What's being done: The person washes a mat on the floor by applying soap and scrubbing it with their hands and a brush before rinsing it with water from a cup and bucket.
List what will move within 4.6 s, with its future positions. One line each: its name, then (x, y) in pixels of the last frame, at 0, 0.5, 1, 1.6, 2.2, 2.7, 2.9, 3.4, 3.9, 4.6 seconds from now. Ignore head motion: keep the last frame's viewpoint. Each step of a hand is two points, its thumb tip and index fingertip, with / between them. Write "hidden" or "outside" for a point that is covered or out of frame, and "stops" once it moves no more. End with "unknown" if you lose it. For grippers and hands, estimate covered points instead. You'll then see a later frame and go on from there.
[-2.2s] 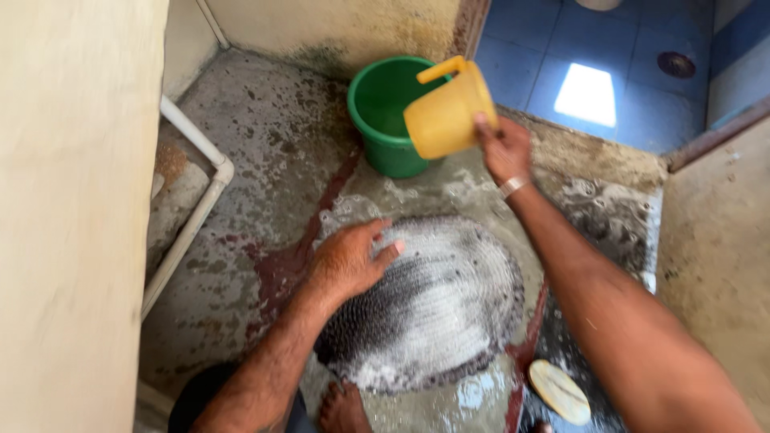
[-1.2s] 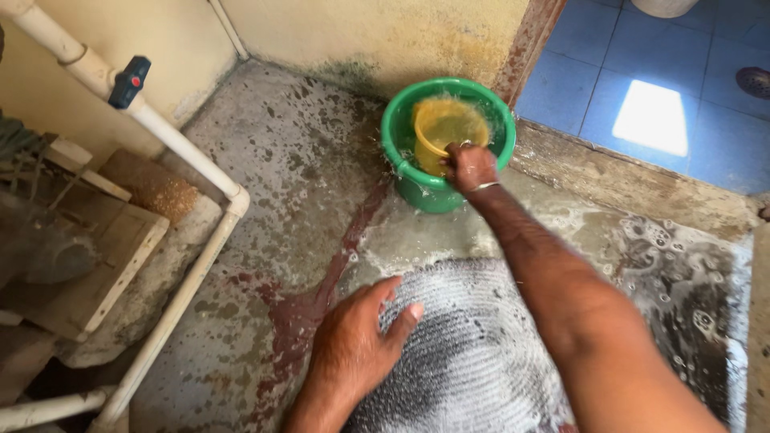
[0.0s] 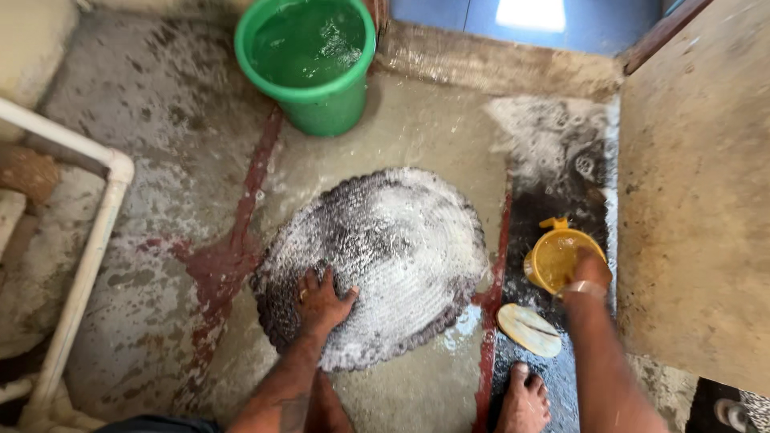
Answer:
dark gray oval woven mat: (371, 267) (392, 251) (409, 240) (429, 239) (420, 235) (416, 236) (409, 227) (422, 243) (426, 239) (424, 226)
left hand: (358, 286)/(326, 262) (369, 266)/(335, 240) (373, 277)/(342, 244) (377, 307)/(348, 252) (377, 293)/(361, 244) (375, 291)/(362, 247) (386, 287)/(360, 250) (391, 293)/(364, 254) (397, 286)/(365, 251) (394, 280)/(371, 239)
right hand: (588, 246)/(600, 244) (431, 269)/(416, 249) (436, 205)/(454, 181) (362, 217)/(368, 196) (500, 271)/(509, 257) (457, 268)/(467, 254) (433, 273)/(437, 250) (455, 199)/(477, 181) (431, 185)/(448, 163) (499, 163)/(497, 154)

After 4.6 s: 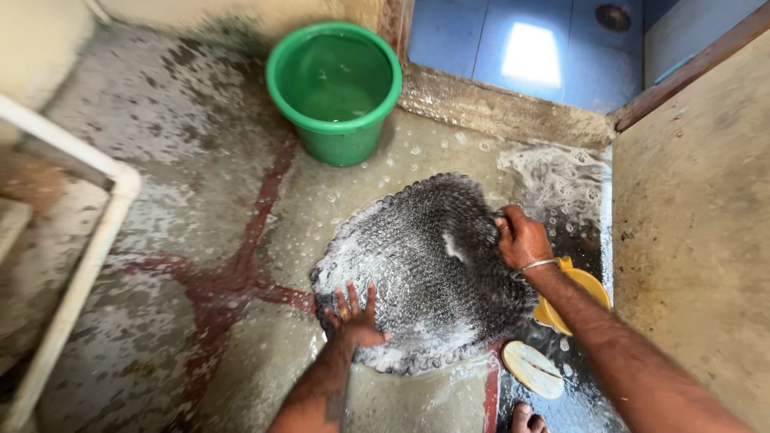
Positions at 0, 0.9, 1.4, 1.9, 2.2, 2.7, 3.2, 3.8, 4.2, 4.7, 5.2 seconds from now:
dark gray oval woven mat: (421, 274) (499, 269) (523, 263) (539, 254) (532, 249) (507, 245) (491, 260) (478, 271) (482, 260) (471, 279) (523, 255)
left hand: (390, 329)/(369, 284) (503, 221)/(468, 193) (521, 207)/(480, 184) (542, 203)/(508, 166) (534, 199)/(503, 166) (507, 203)/(470, 169) (495, 206)/(473, 203) (450, 211)/(457, 188) (451, 221)/(454, 190) (440, 229)/(437, 204) (486, 167)/(487, 153)
right hand: (502, 220)/(500, 211) (552, 259)/(561, 248) (570, 217)/(566, 196) (587, 203)/(588, 175) (576, 202)/(576, 180) (548, 204)/(571, 176) (526, 213)/(540, 187) (536, 226)/(530, 194) (525, 237)/(532, 209) (508, 252)/(515, 224) (622, 179)/(622, 168)

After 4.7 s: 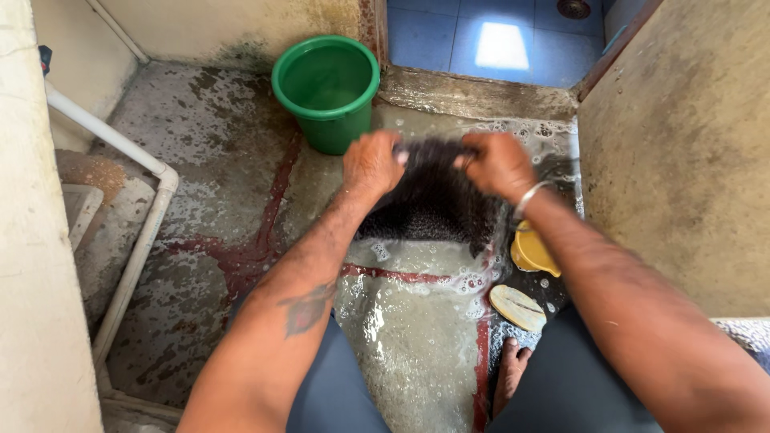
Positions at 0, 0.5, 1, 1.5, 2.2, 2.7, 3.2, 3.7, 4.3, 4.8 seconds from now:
dark gray oval woven mat: (431, 195) (446, 143) (448, 131) (419, 199) (397, 243) (403, 232) (401, 238) (396, 235) (371, 231) (355, 219)
yellow plastic mug: (533, 249) (533, 249) (533, 249) (533, 249) (538, 240) (428, 310) (417, 345) (466, 220) (495, 150) (320, 31)
left hand: (403, 159)/(399, 142) (408, 81)/(407, 70) (416, 64)/(417, 53) (375, 200)/(379, 195) (330, 295)/(333, 288) (388, 273)/(386, 272) (362, 288)/(357, 286) (375, 240)/(367, 224) (324, 214)/(322, 192) (308, 222)/(302, 204)
right hand: (452, 165)/(456, 145) (499, 78)/(493, 67) (518, 60)/(501, 49) (417, 236)/(418, 232) (528, 267)/(530, 263) (445, 329)/(446, 321) (425, 337)/(433, 339) (502, 210)/(478, 208) (503, 167)/(508, 155) (335, 58)/(332, 57)

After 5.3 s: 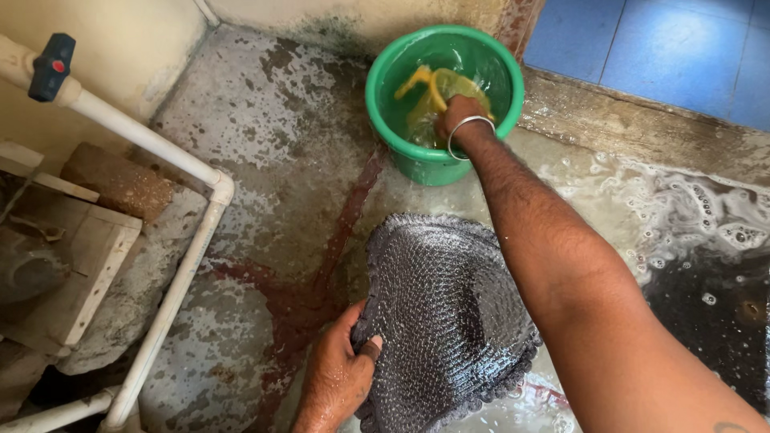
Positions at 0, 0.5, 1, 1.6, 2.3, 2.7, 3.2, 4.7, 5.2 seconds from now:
dark gray oval woven mat: (443, 319) (449, 330) (454, 400) (463, 359) (472, 369) (474, 390) (490, 405) outside (490, 336)
yellow plastic mug: (445, 103) (500, 67) (490, 280) outside outside outside outside outside outside
left hand: (380, 338)/(372, 304) (383, 329)/(372, 277) (406, 354)/(409, 289) (438, 340)/(432, 291) (410, 347)/(395, 302) (406, 353)/(393, 305) (449, 325)/(453, 271) (413, 387)/(443, 385) (341, 327)/(354, 330)
right hand: (439, 121)/(448, 112) (528, 122)/(518, 111) (510, 320)/(520, 312) outside outside outside outside outside outside

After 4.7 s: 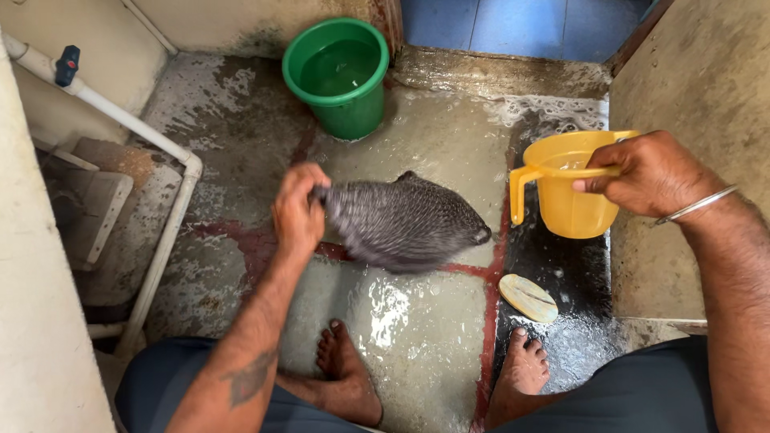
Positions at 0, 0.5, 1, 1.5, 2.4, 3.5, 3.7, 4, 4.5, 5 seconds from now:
dark gray oval woven mat: (403, 224) (407, 230) (395, 223) (364, 214) (347, 231) (401, 215) (391, 221) (367, 197) (347, 183) (349, 183)
yellow plastic mug: (574, 183) (549, 206) (539, 229) (431, 251) (408, 243) (575, 103) (531, 131) (418, 37) (336, 86) (346, 83)
left hand: (314, 197)/(325, 183) (294, 232)/(309, 247) (329, 181)/(330, 186) (345, 152)/(342, 157) (352, 165)/(349, 158) (319, 193)/(313, 186) (319, 194)/(315, 192) (313, 182)/(309, 172) (308, 189)/(302, 186) (306, 191)/(301, 189)
right hand: (578, 189)/(592, 170) (550, 214)/(562, 200) (527, 233)/(531, 218) (447, 273)/(451, 269) (410, 200)/(422, 208) (649, 83)/(631, 89) (579, 98)/(565, 117) (445, 38)/(440, 40) (335, 63)/(349, 64) (349, 100)/(351, 95)

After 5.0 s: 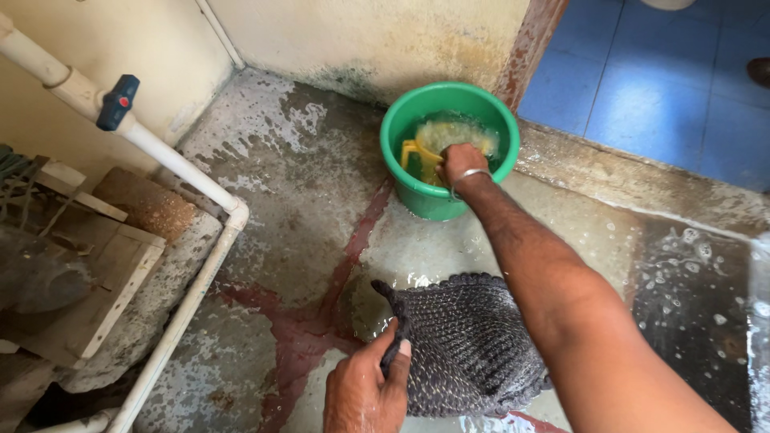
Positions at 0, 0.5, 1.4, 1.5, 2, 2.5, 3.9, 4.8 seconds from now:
dark gray oval woven mat: (467, 344) (492, 367) (508, 432) outside (519, 412) outside outside outside
yellow plastic mug: (443, 149) (560, 170) outside outside outside outside outside outside
left hand: (407, 346)/(391, 322) (422, 344)/(412, 312) (492, 322)/(488, 298) (505, 318)/(499, 293) (484, 304)/(467, 278) (583, 323)/(570, 282) outside/(692, 414) outside/(619, 379)
right hand: (442, 170)/(445, 163) (616, 212)/(590, 204) outside outside outside outside outside outside

